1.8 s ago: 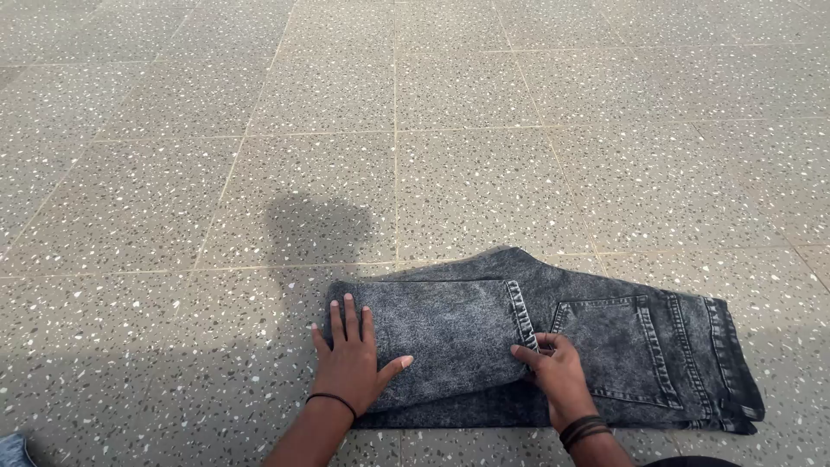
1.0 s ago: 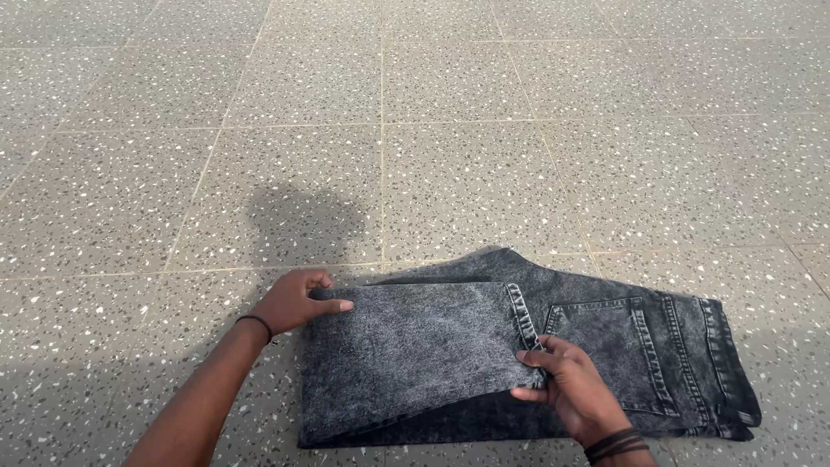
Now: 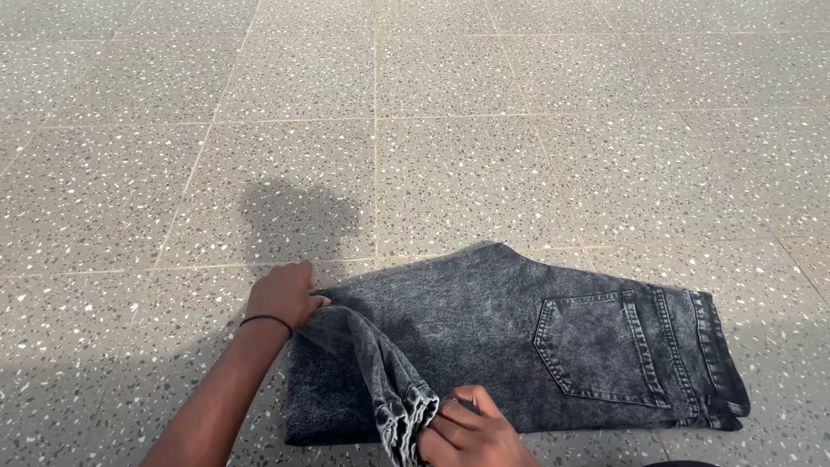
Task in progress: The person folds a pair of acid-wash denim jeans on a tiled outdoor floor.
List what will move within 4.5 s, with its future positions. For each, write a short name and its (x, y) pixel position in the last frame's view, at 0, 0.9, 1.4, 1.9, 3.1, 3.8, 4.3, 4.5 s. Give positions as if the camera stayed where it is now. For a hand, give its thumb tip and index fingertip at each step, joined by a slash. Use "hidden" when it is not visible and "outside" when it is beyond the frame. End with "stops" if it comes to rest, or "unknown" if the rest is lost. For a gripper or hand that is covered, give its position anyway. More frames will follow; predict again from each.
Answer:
left hand: (327, 301)/(306, 288) (313, 305)/(305, 292) (331, 318)/(318, 303) (338, 279)/(314, 297) (358, 272)/(331, 248) (407, 320)/(366, 282) (344, 275)/(319, 279) (313, 267)/(294, 278)
right hand: (428, 444)/(441, 447) (444, 418)/(454, 435) (491, 366)/(499, 363) (497, 331)/(501, 325) (494, 332)/(508, 318) (431, 330)/(457, 287) stops

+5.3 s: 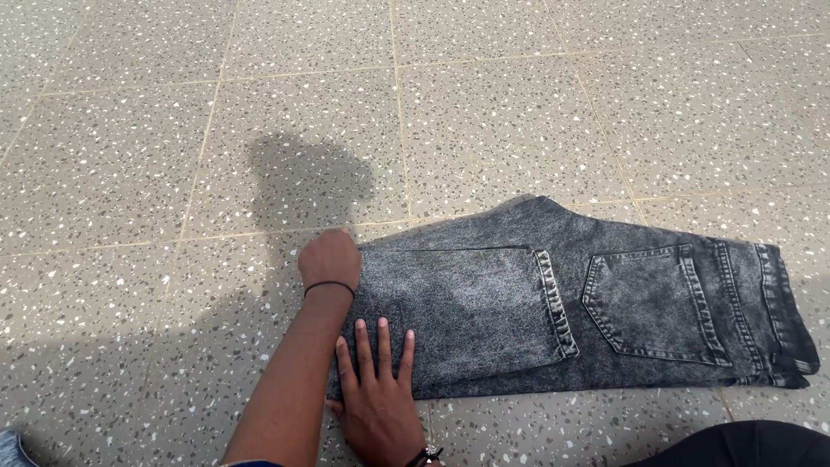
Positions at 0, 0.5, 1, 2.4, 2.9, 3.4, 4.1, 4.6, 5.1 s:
dark acid-wash denim jeans: (551, 305) (586, 315) (561, 336) (554, 325) stops
left hand: (347, 231)/(340, 248) (315, 371)/(315, 364) (343, 397)/(336, 393) (400, 346)/(368, 286) (476, 338)/(374, 277) (463, 345)/(356, 282) (443, 334)/(357, 273) (422, 301)/(379, 264) (453, 261)/(417, 216)
right hand: (326, 400)/(344, 340) (375, 392)/(363, 351) (359, 413)/(347, 384) outside/(339, 388) unknown

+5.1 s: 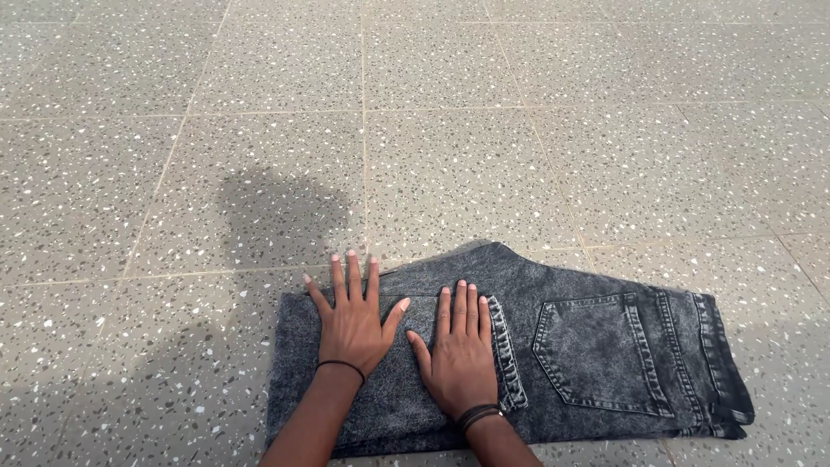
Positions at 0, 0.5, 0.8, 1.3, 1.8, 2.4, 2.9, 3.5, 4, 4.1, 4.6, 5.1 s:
dark acid-wash denim jeans: (501, 353) (501, 353) (501, 353) (501, 353) (483, 367) (354, 462) (374, 394) (380, 407) stops
left hand: (407, 293)/(373, 248) (370, 267)/(336, 225) (366, 273)/(329, 233) (352, 370)/(305, 333) (357, 423)/(305, 382) (358, 430)/(301, 380) (304, 390)/(308, 397) (343, 391)/(289, 353) (413, 373)/(370, 322) (412, 370)/(369, 321) (388, 354)/(334, 313) (390, 353)/(335, 311)
right hand: (410, 326)/(450, 283) (408, 326)/(449, 284) (408, 328)/(449, 286) (557, 305)/(602, 282) (665, 374)/(681, 380) outside (422, 421)/(458, 357) (396, 455)/(429, 381) (402, 449)/(429, 382) (401, 452)/(431, 383) (418, 404)/(455, 346) (423, 291)/(468, 255)

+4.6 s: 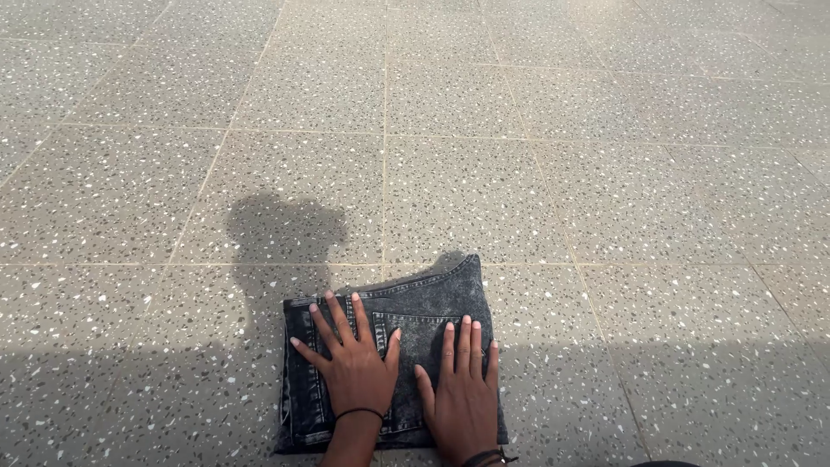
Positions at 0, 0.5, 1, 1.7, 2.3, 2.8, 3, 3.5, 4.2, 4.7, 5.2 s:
dark acid-wash denim jeans: (392, 366) (392, 366) (392, 366) (392, 366) (392, 366) (392, 358) (387, 365) (448, 464) (411, 354) (419, 404) (416, 384)
left hand: (395, 329)/(352, 292) (397, 329)/(353, 291) (395, 327)/(350, 294) (386, 326)/(328, 294) (364, 349)/(337, 288) (320, 363)/(276, 369) (322, 389)/(277, 377) (282, 438)/(283, 387) (334, 370)/(316, 375) (314, 382)/(293, 389) (326, 360)/(309, 364)
right hand: (418, 368)/(451, 324) (426, 282)/(466, 255) (429, 350)/(469, 308) (435, 361)/(469, 322) (439, 363)/(471, 323) (447, 361)/(486, 325) (484, 383)/(513, 375) (626, 372)/(583, 364) (509, 379)/(536, 357) (527, 419)/(538, 385) (526, 416)/(533, 387)

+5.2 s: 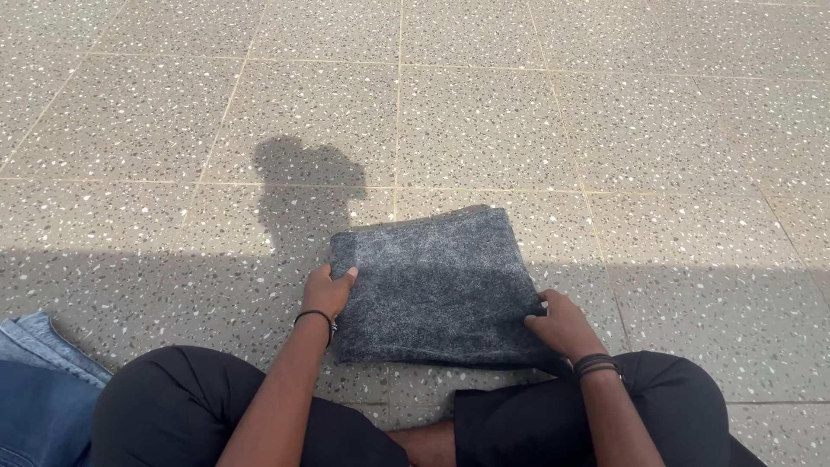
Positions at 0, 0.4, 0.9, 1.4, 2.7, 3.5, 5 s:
dark acid-wash denim jeans: (434, 291) (432, 285) (429, 284) (436, 286) (431, 284) (420, 265) (427, 267)
left hand: (355, 272)/(340, 277) (350, 271)/(328, 283) (340, 261)/(325, 274) (367, 251)/(362, 236) (420, 280)/(395, 244) (406, 269)/(370, 239) (413, 276)/(382, 233)
right hand: (531, 321)/(539, 300) (432, 310)/(457, 258) (355, 355)/(394, 280) (422, 327)/(396, 279) (389, 335)/(410, 282) (459, 290)/(525, 264) (335, 271)/(356, 232)

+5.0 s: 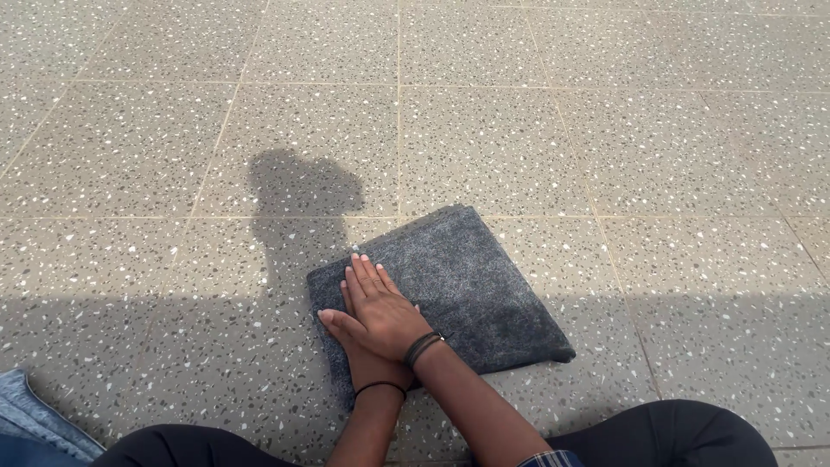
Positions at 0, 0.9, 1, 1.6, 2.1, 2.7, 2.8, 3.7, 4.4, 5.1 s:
dark acid-wash denim jeans: (434, 301) (434, 301) (434, 301) (434, 301) (434, 301) (415, 313) (424, 316) (437, 339) (436, 332) (431, 333)
left hand: (417, 315)/(381, 269) (421, 303)/(380, 269) (421, 303)/(380, 267) (419, 311)/(377, 277) (362, 426)/(356, 341) (347, 394)/(339, 341) (345, 374)/(334, 330) (370, 327)/(331, 324) (344, 282)/(335, 295) (362, 314)/(338, 317)
right hand: (330, 315)/(353, 267) (467, 217)/(512, 197) (474, 217)/(523, 198) (496, 292)/(541, 249) (535, 390)/(529, 332) (542, 377)/(538, 341) (546, 377)/(551, 350) (512, 364)/(554, 333) (481, 391)/(460, 347) (450, 414)/(432, 340)

